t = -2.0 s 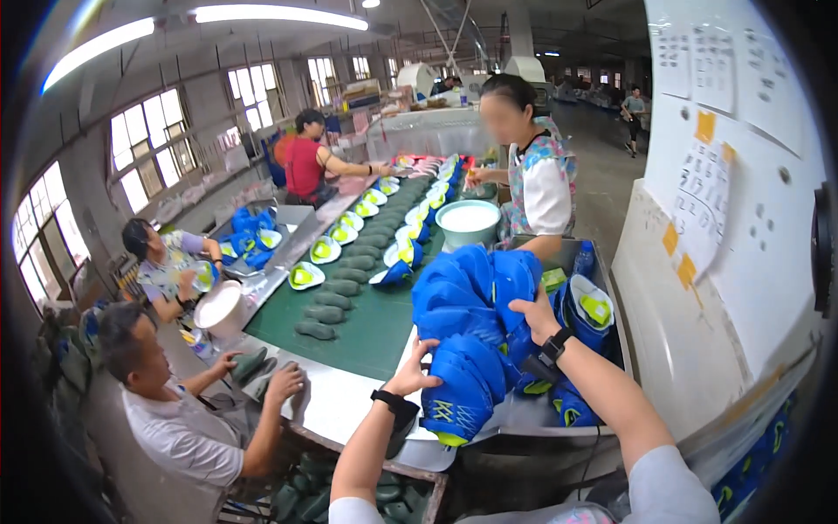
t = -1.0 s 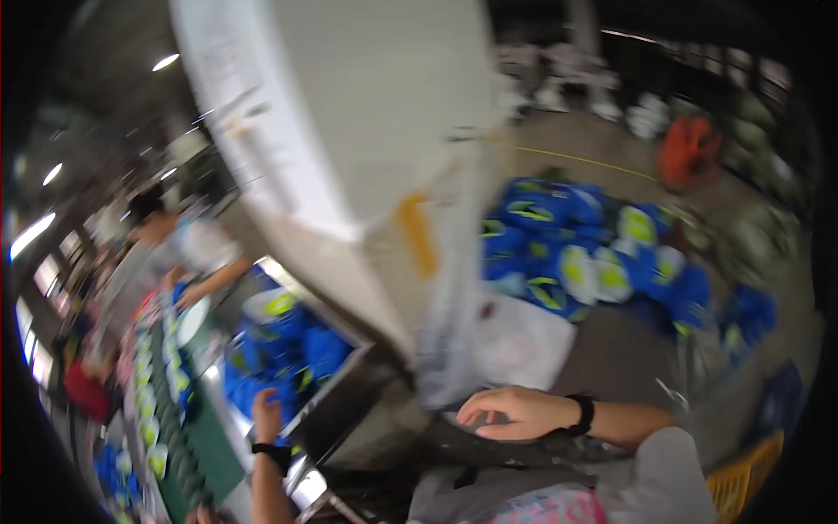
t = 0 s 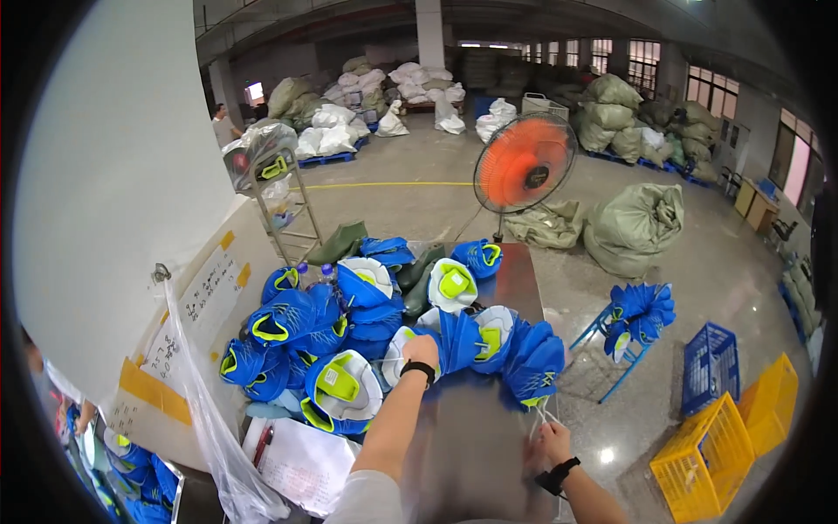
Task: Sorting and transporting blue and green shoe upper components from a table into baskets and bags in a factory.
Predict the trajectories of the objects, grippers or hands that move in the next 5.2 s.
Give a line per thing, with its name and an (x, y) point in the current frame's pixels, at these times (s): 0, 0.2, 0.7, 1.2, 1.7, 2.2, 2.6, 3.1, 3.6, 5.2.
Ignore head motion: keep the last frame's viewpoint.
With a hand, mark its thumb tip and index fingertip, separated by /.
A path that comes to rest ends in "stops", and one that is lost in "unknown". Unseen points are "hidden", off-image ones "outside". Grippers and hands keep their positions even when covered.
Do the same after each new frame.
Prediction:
strung bundle of blue shoe uppers: (487, 343) (502, 346) outside hidden hidden hidden hidden hidden hidden hidden
white string: (541, 414) (548, 411) (587, 427) hidden hidden hidden hidden hidden hidden hidden
left hand: (431, 347)/(429, 350) (466, 363)/(458, 367) outside unknown
right hand: (544, 426)/(538, 433) (552, 417)/(546, 420) (566, 437)/(543, 446) unknown

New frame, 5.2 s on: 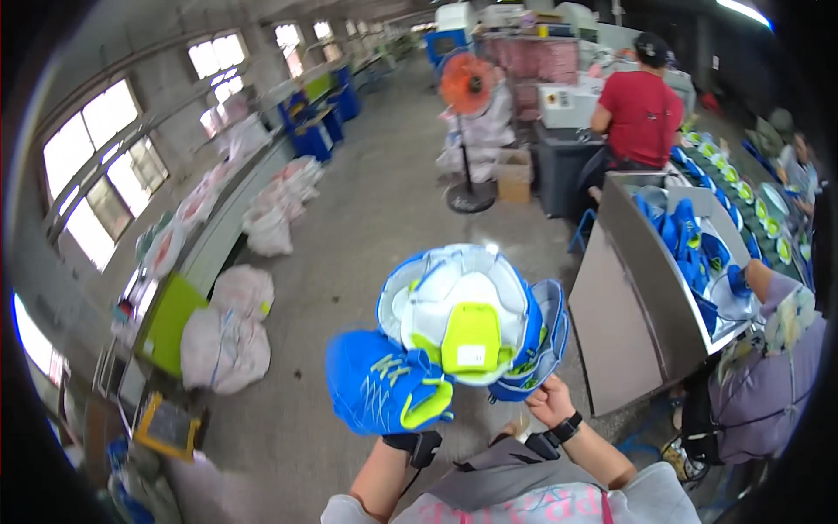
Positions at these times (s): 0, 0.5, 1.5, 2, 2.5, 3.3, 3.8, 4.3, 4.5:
strung bundle of blue shoe uppers: (456, 334) (584, 220) (711, 272) (711, 266) (711, 266) hidden hidden hidden hidden
left hand: (424, 390)/(427, 370) (558, 228)/(563, 226) (676, 229)/(672, 232) (690, 259)/(704, 253) outside unknown
right hand: (543, 373)/(542, 373) (665, 270)/(654, 274) (709, 306)/(705, 310) (673, 344)/(670, 349) outside unknown

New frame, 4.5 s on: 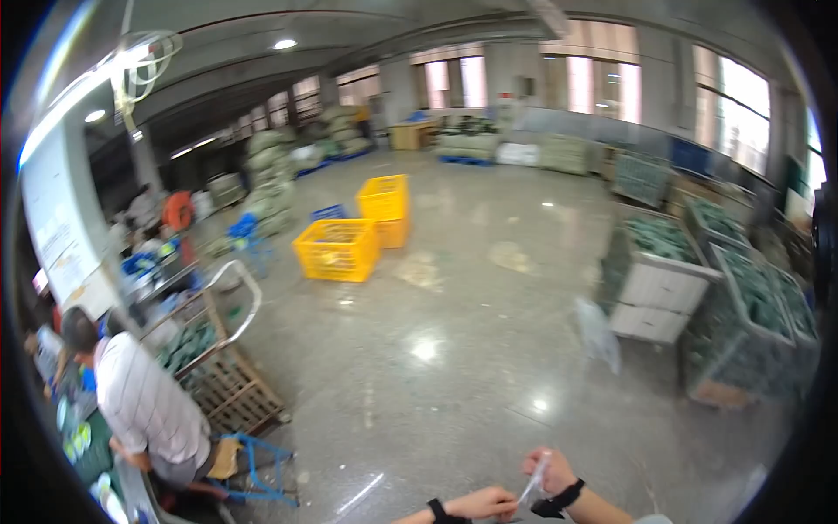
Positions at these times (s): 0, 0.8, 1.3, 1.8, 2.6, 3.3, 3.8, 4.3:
white string: (532, 485) (357, 334) (334, 270) (305, 247) (280, 241) hidden hidden hidden
curved bundle of blue shoe uppers: hidden (314, 251) (314, 251) (314, 251) (314, 251) (312, 257) (311, 255) (307, 230)
left hand: (512, 501)/(506, 510) (357, 333)/(358, 327) (329, 267)/(331, 269) (304, 238)/(304, 239) (274, 240)/(275, 243) (267, 267)/(268, 273) (267, 257)/(269, 264) (268, 300)/(270, 302)
right hand: (529, 453)/(520, 461) (361, 341)/(363, 347) (336, 272)/(337, 273) (310, 253)/(308, 252) (322, 262)/(325, 266) (311, 259)/(319, 255) (310, 264)/(310, 262) (306, 234)/(306, 233)

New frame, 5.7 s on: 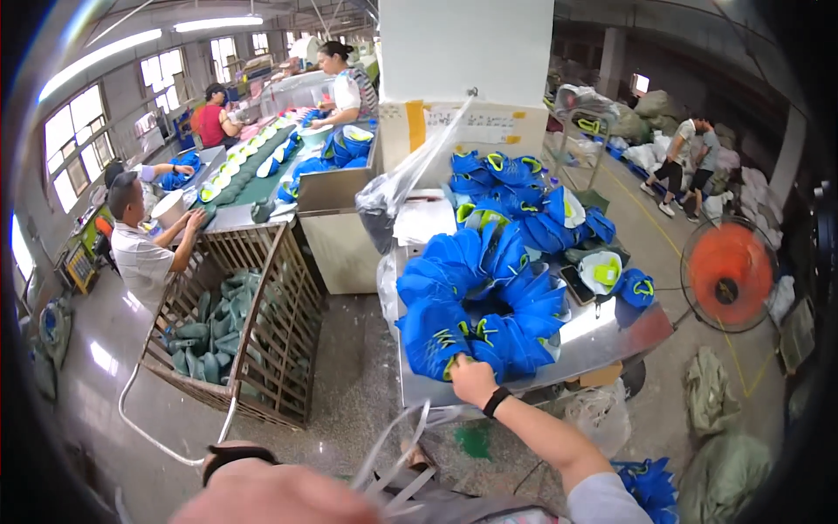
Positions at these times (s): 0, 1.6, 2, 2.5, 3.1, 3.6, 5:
white string: (399, 452) hidden (395, 357) (404, 354) (375, 315) (372, 325) (457, 247)
curved bundle of blue shoe uppers: (439, 288) (461, 283) (456, 286) (459, 283) (463, 282) (470, 274) (480, 270)
left hand: outside (476, 338)/(474, 339) (479, 355)/(470, 337) (490, 378)/(478, 370) (444, 341)/(447, 319) (434, 352)/(450, 324) (497, 279)/(498, 276)
right hand: (456, 377)/(459, 373) (509, 399)/(510, 393) (502, 377)/(507, 367) (570, 354)/(568, 344) (494, 410)/(507, 408) (570, 376)/(577, 365) (563, 261)/(560, 252)

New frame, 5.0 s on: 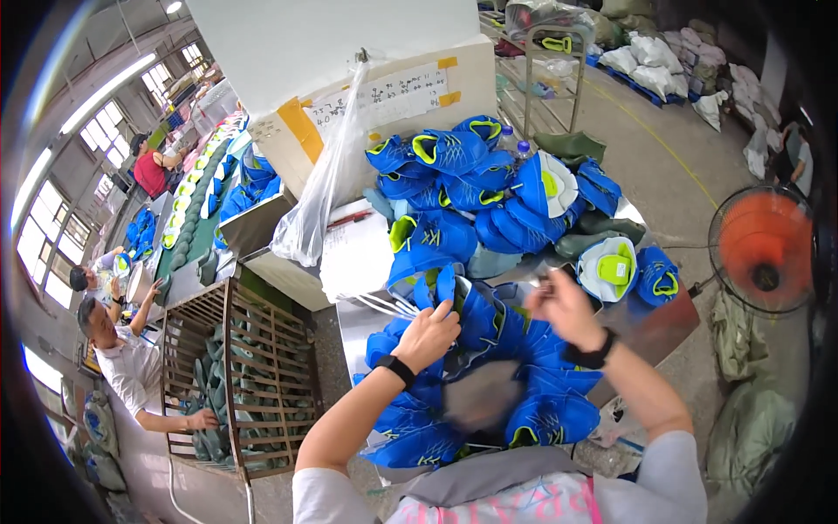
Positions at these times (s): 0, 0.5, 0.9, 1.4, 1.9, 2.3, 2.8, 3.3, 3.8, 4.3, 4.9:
white string: (388, 305) (336, 343) (319, 307) (381, 336) (378, 334) (351, 362) (358, 346) (401, 356) (436, 358) (350, 448) (322, 454)
curved bundle of blue shoe uppers: (412, 360) (393, 385) (394, 386) (377, 387) (380, 386) (401, 388) (388, 382) (388, 379) (388, 379) (388, 379) (377, 394)
black thread snips: (543, 280) (524, 289) (510, 294) (474, 304) (478, 311) (487, 305) (497, 297) (507, 289) (636, 242) (621, 262) (467, 446)
left hand: (451, 336)/(453, 332) (411, 345)/(411, 342) (418, 338)/(407, 338) (453, 334)/(448, 327) (458, 328)/(449, 328) (453, 322)/(443, 320) (456, 315)/(447, 312) (503, 329)/(494, 311) (525, 320)/(514, 299) (425, 465)/(404, 443) (383, 446)/(372, 421)
right hand: (542, 303)/(537, 290) (513, 322)/(510, 317) (526, 305)/(520, 301) (488, 317)/(473, 307) (474, 325)/(472, 320) (460, 340)/(468, 348) (465, 341)/(475, 348) (501, 294)/(502, 313) (622, 242)/(610, 256) (622, 259)/(620, 250) (486, 450)/(479, 442)

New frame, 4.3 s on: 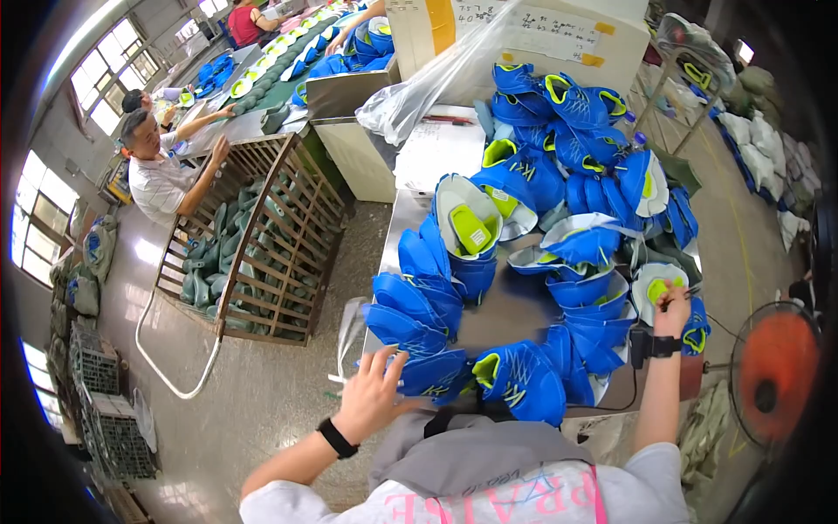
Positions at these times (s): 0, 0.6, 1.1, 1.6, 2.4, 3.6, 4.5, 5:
white string: (347, 343) (310, 339) hidden hidden hidden hidden hidden hidden
curved bundle of blue shoe uppers: (426, 295) (400, 297) (417, 291) (412, 288) (311, 249) (280, 13) (311, 50) (311, 50)
strung bundle of blue shoe uppers: (579, 321) (586, 326) (589, 340) (554, 373) stops
black thread snips: (670, 288) (454, 391) (452, 372) (456, 260) hidden hidden hidden (332, 158)
left hand: (415, 392)/(407, 359) (377, 356)/(380, 324) (378, 354)/(369, 326) (376, 352)/(376, 312) (293, 325)/(337, 273) (277, 62)/(259, 50) (339, 94)/(344, 89) (389, 144)/(405, 143)
right hand: (674, 286)/(674, 276) (471, 403)/(467, 392) (461, 392)/(453, 383) (449, 274)/(442, 275) (279, 244)/(280, 232) (281, 2)/outside (333, 56)/(331, 57) (321, 158)/(329, 154)

